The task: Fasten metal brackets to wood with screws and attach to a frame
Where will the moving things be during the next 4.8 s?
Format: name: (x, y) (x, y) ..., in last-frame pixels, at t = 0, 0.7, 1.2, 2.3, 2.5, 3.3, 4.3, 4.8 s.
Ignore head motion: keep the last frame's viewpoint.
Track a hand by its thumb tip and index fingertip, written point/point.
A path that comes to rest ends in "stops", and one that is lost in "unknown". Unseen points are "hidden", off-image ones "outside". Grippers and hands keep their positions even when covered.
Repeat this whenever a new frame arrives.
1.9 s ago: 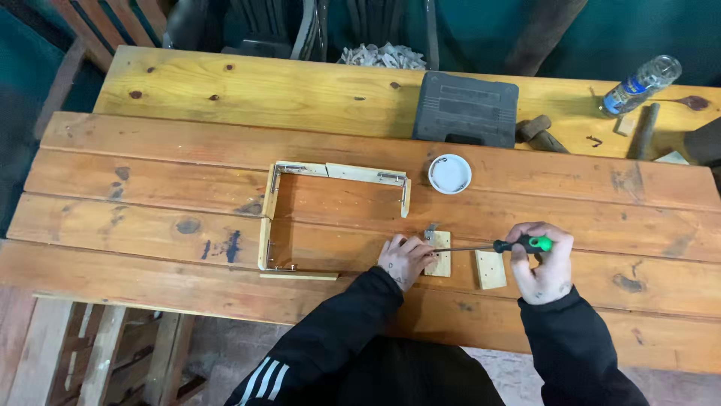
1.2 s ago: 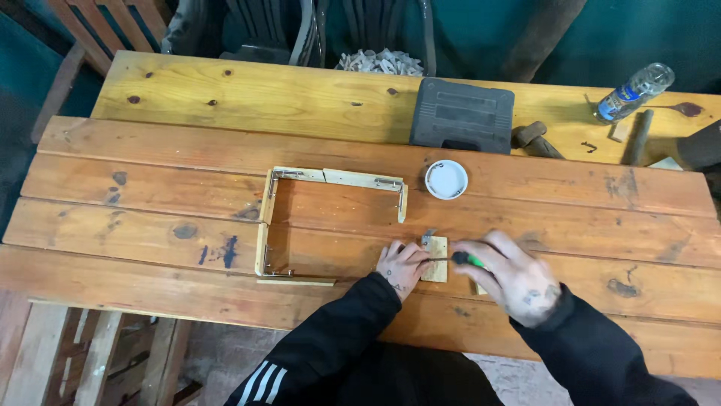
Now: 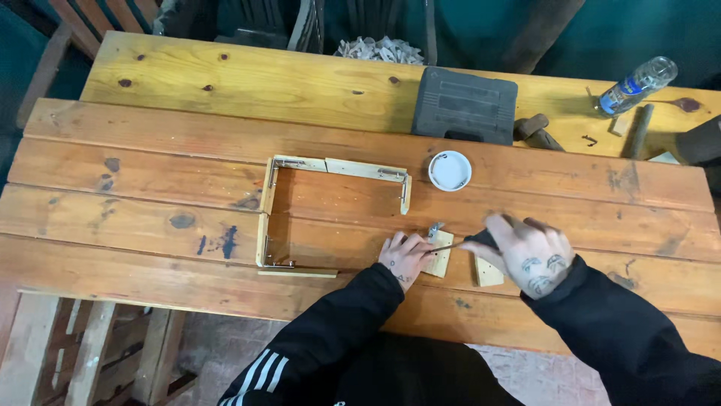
screwdriver with black and green handle: (469, 241) (496, 231) (476, 216) (455, 216) stops
right hand: (467, 242)/(493, 231) (509, 233)/(520, 215) (482, 203)/(497, 196) (474, 213)/(465, 199) (458, 211)/(487, 203) (463, 221)/(469, 201) (468, 220)/(468, 197) (475, 221)/(464, 200)

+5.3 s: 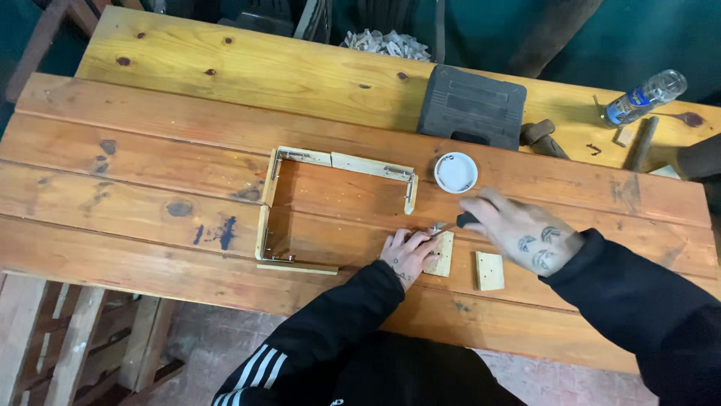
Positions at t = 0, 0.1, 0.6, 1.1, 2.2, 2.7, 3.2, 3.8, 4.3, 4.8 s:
screwdriver with black and green handle: (463, 219) (467, 218) (469, 220) (461, 219) (453, 209) (470, 214) (558, 234) (536, 233) stops
small wood block with metal L-bracket: (439, 254) (440, 254) (439, 255) (439, 254) (440, 253) (441, 255) (441, 253) (440, 239) (452, 253) (480, 274)
left hand: (438, 256)/(437, 239) (438, 256)/(437, 239) (436, 257)/(436, 243) (438, 256)/(436, 243) (439, 256)/(435, 244) (436, 255)/(438, 244) (458, 290)/(422, 248) (433, 276)/(425, 262) (444, 284)/(424, 254) (473, 284)/(471, 267)
right hand: (466, 205)/(472, 205) (471, 219)/(493, 209) (461, 224)/(502, 217) (459, 208)/(493, 210) (462, 227)/(468, 210) (472, 224)/(516, 211) (582, 246)/(586, 253) (432, 245)/(438, 228) (454, 243)/(455, 230) (471, 265)/(470, 266)

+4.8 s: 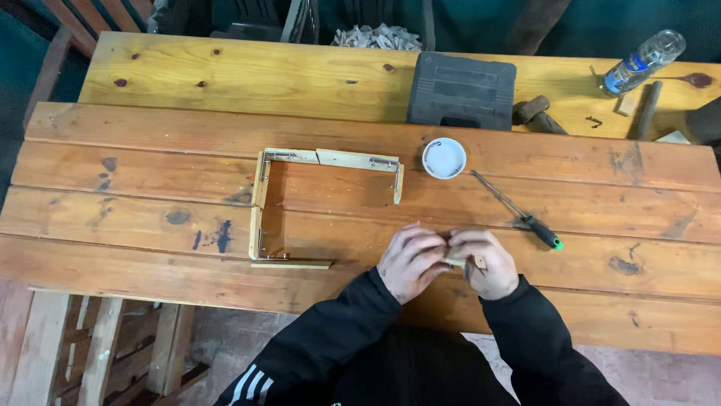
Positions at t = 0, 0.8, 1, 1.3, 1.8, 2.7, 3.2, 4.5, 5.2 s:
screwdriver with black and green handle: (520, 214) (520, 214) (520, 214) (520, 214) (522, 212) (483, 294) (477, 291) (479, 288) (488, 279)
small wood block with metal L-bracket: (451, 256) (443, 261) (441, 259) (433, 249) (422, 228) (433, 228) (427, 226) stops
left hand: (454, 267)/(449, 251) (445, 269)/(437, 256) (444, 269)/(435, 255) (435, 258)/(425, 247) (416, 233)/(416, 223) (425, 224)/(427, 221) (423, 225)/(424, 218) stops
right hand: (450, 248)/(448, 249) (440, 258)/(442, 252) (437, 259)/(442, 249) (437, 254)/(441, 238) (525, 235)/(544, 222) (490, 317)/(495, 305) (488, 314)/(488, 301) (489, 310)/(495, 300) (507, 292)/(517, 290)

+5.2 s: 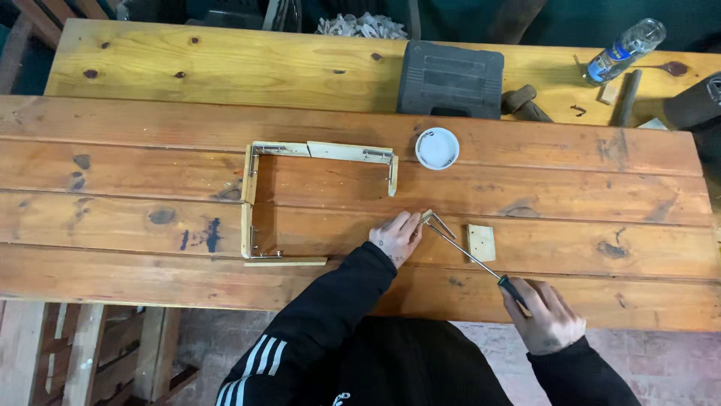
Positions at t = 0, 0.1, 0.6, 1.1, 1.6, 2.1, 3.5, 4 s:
screwdriver with black and green handle: (489, 271) (484, 274) (485, 272) (477, 274) (478, 272) (481, 278) (554, 238) (527, 241)
small wood block with metal L-bracket: (424, 220) (423, 218) (423, 217) (421, 215) (422, 216) (423, 215) (423, 235) (440, 257)
left hand: (418, 223)/(420, 215) (419, 220)/(420, 214) (419, 222)/(420, 212) (417, 219)/(416, 210) (416, 221)/(419, 210) (419, 219)/(418, 210) (421, 236)/(416, 225) (435, 257)/(433, 249)
right hand: (504, 281)/(514, 279) (497, 285)/(505, 284) (498, 290)/(508, 284) (490, 296)/(499, 292) (499, 286)/(489, 299) (490, 294)/(500, 297) (553, 253)/(563, 252) (441, 261)/(440, 245)

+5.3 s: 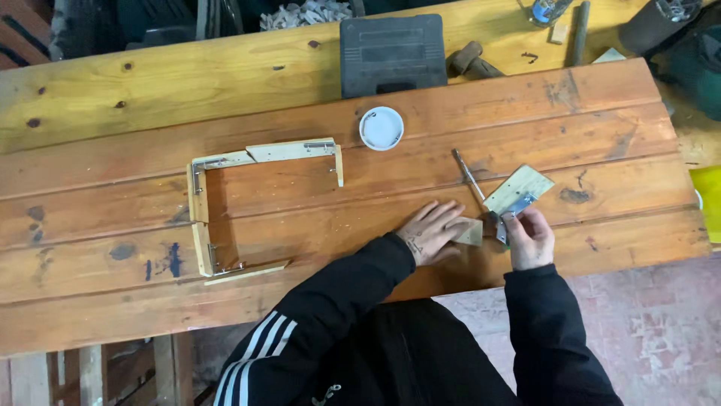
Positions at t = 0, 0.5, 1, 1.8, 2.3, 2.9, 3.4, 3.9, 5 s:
small wood block with metal L-bracket: (518, 192) (406, 204) (377, 212) (368, 202) (371, 196) (371, 195) (359, 191) stops
small wood block with drilled holes: (465, 231) (387, 234) (384, 234) (379, 225) (382, 221) (378, 218) stops
left hand: (464, 251)/(463, 224) (389, 264)/(381, 240) (386, 249)/(379, 243) (376, 235)/(368, 229) (380, 237)/(374, 232) (376, 234)/(387, 222) (374, 233)/(384, 224) (376, 233)/(377, 229) (373, 230)/(381, 222)
right hand: (505, 215)/(512, 214) (414, 219)/(421, 213) (399, 211)/(404, 214) (389, 204)/(395, 204) (392, 202)/(395, 201) (387, 203)/(394, 197) (406, 140)/(403, 136) (375, 120)/(371, 115) (440, 189)/(436, 181)

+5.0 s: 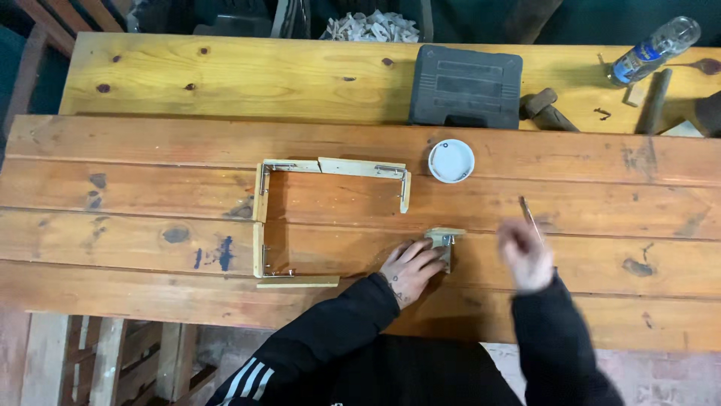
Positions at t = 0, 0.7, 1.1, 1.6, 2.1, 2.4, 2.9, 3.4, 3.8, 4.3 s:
right hand: (505, 236)/(502, 228) (450, 248)/(452, 250) (446, 249)/(447, 251) (444, 250)/(444, 252) (437, 248)/(449, 246) (438, 246)/(443, 244) (438, 245)/(448, 248) (456, 172)/(454, 168) (438, 169)/(440, 165) (450, 157)/(451, 155)

